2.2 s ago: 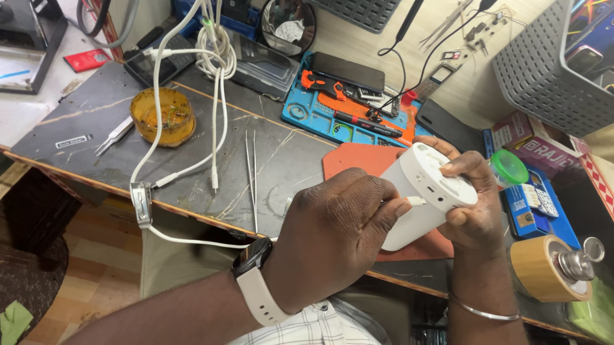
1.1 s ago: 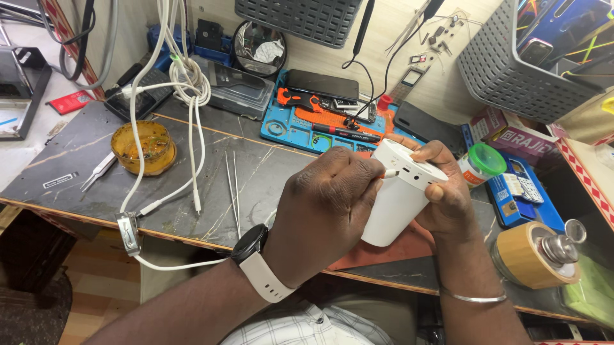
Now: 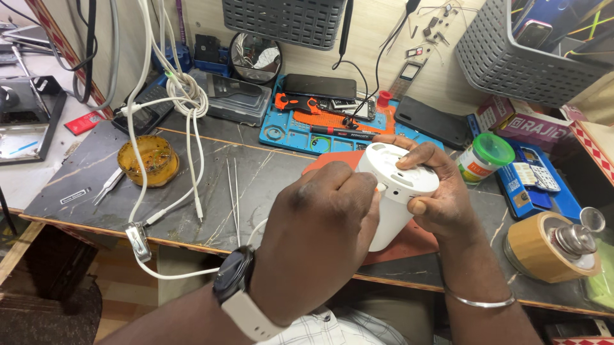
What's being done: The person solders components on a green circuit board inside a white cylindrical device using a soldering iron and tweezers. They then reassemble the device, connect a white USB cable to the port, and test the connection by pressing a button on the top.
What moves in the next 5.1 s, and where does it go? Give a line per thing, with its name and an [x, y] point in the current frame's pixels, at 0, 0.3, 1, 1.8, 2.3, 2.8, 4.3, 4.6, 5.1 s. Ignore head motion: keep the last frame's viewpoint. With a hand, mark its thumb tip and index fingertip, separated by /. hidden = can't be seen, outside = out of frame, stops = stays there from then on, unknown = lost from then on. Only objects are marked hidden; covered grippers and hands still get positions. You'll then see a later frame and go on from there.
white cylindrical lamp: [394, 194] [392, 196] [391, 200] [392, 205] [396, 201] [381, 214] [389, 213] [380, 213] [378, 213]
white USB cable with orange-collared plug: [187, 275] [182, 288] [179, 292] [209, 283] [309, 321] stops
left hand: [378, 201]/[362, 202] [370, 196]/[350, 211] [380, 204]/[357, 211] [381, 217]/[347, 192] [368, 218]/[383, 154] [332, 212]/[359, 178] [357, 204]/[360, 194] [350, 210]/[358, 194] [347, 195]/[358, 183]
right hand: [417, 208]/[400, 168] [417, 208]/[402, 169] [414, 212]/[400, 172] [412, 240]/[399, 187] [432, 214]/[412, 172] [392, 249]/[391, 199] [434, 225]/[391, 162] [427, 221]/[393, 159] [413, 235]/[408, 187]

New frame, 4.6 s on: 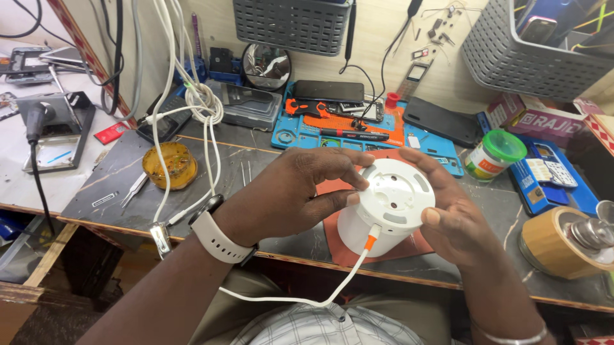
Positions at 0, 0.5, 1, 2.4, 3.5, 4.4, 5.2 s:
white cylindrical lamp: [386, 206] [384, 207] [385, 205] [388, 207] [388, 205] [399, 201] [408, 201]
white USB cable with orange-collared plug: [317, 304] [317, 304] [317, 304] [202, 269] [352, 289] stops
left hand: [355, 203]/[362, 187] [352, 189]/[363, 178] [349, 189]/[364, 174] [356, 231]/[343, 228] [354, 226]/[360, 149] [389, 242]/[380, 163] [386, 229]/[387, 163]
right hand: [431, 212]/[398, 156] [419, 227]/[414, 181] [391, 240]/[414, 183] [368, 246]/[413, 186] [372, 246]/[410, 186] [382, 252]/[428, 175] [384, 255]/[434, 179]

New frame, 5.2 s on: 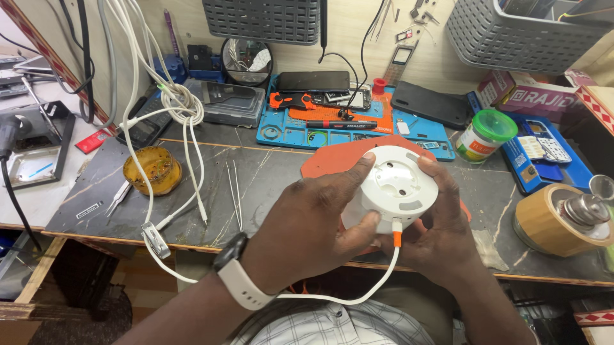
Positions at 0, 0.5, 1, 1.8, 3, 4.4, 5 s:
white cylindrical lamp: [393, 192] [394, 203] [383, 203] [338, 210] [385, 196] [366, 192] [376, 191]
left hand: [370, 224]/[368, 154] [414, 231]/[375, 161] [418, 172]/[361, 175] [332, 221]/[337, 159] [394, 225]/[387, 161] [344, 263]/[349, 176] [349, 202]/[352, 164]
right hand: [374, 248]/[420, 167] [348, 249]/[421, 178] [358, 250]/[400, 177] [322, 264]/[378, 189] [337, 239]/[413, 172] [347, 237]/[385, 164] [373, 237]/[378, 178]

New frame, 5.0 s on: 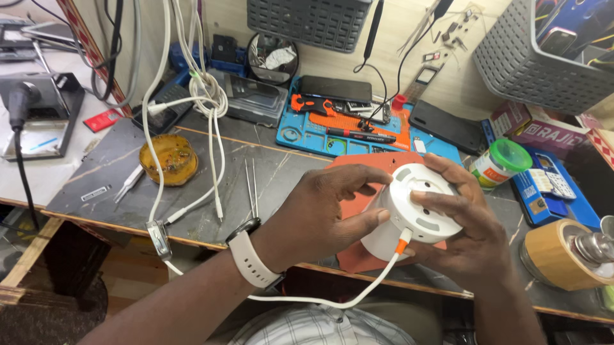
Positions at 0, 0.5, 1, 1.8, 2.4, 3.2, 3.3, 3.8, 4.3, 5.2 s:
white cylindrical lamp: [413, 211] [417, 212] [416, 212] [418, 210] [425, 212] [425, 211] [425, 211] [425, 213] [425, 211] [426, 203]
white USB cable with orange-collared plug: [336, 305] [336, 305] [336, 305] [224, 277] [244, 275] [255, 278] [256, 275] [271, 277] [283, 273] [303, 269]
left hand: [384, 219]/[389, 180] [398, 228]/[399, 189] [398, 233]/[402, 189] [414, 280]/[376, 264] [415, 267]/[395, 282] [414, 268]/[385, 288] [415, 268]/[386, 288] [417, 260]/[382, 282] [415, 259]/[376, 278] [410, 229]/[368, 245]
right hand: [402, 257]/[416, 198] [405, 250]/[418, 200] [404, 249]/[418, 201] [405, 250]/[421, 199] [407, 255]/[426, 201] [408, 257]/[426, 203] [407, 256]/[425, 202] [406, 260]/[425, 203] [407, 257]/[424, 201] [408, 244]/[428, 194]

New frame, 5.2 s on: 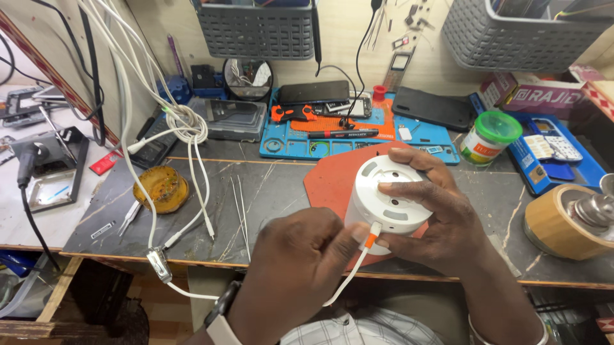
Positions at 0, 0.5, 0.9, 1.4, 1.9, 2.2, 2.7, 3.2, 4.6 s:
white cylindrical lamp: [388, 201] [382, 188] [381, 200] [391, 219] [385, 213] stops
white USB cable with orange-collared plug: [197, 296] [12, 284] [12, 284] [12, 284] [309, 310] [307, 305] [309, 305] [311, 306] [315, 314]
left hand: [362, 232]/[331, 252] [340, 211]/[340, 176] [355, 231]/[366, 186] [357, 240]/[377, 203] [372, 266]/[372, 203] [369, 266]/[370, 204] [369, 268]/[370, 204] [370, 269]/[369, 205] [360, 231]/[372, 199]
right hand: [379, 244]/[384, 192] [377, 215]/[376, 183] [384, 216]/[383, 174] [380, 251]/[398, 203] [377, 246]/[394, 194] stops

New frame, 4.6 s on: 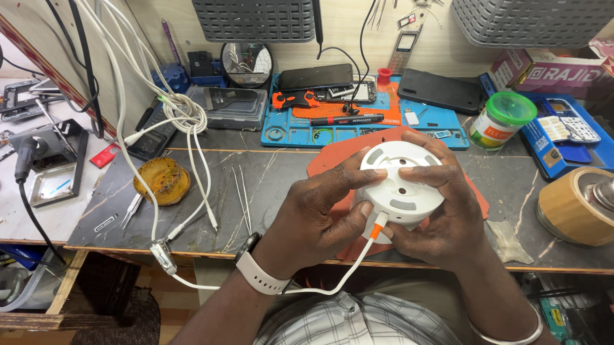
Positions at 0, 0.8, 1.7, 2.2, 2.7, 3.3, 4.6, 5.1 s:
left hand: [368, 208]/[382, 173] [388, 240]/[382, 178] [366, 204]/[381, 173] [365, 217]/[381, 174] [376, 234]/[382, 173] [378, 234]/[380, 178] [380, 235]/[381, 177] [384, 243]/[381, 179]

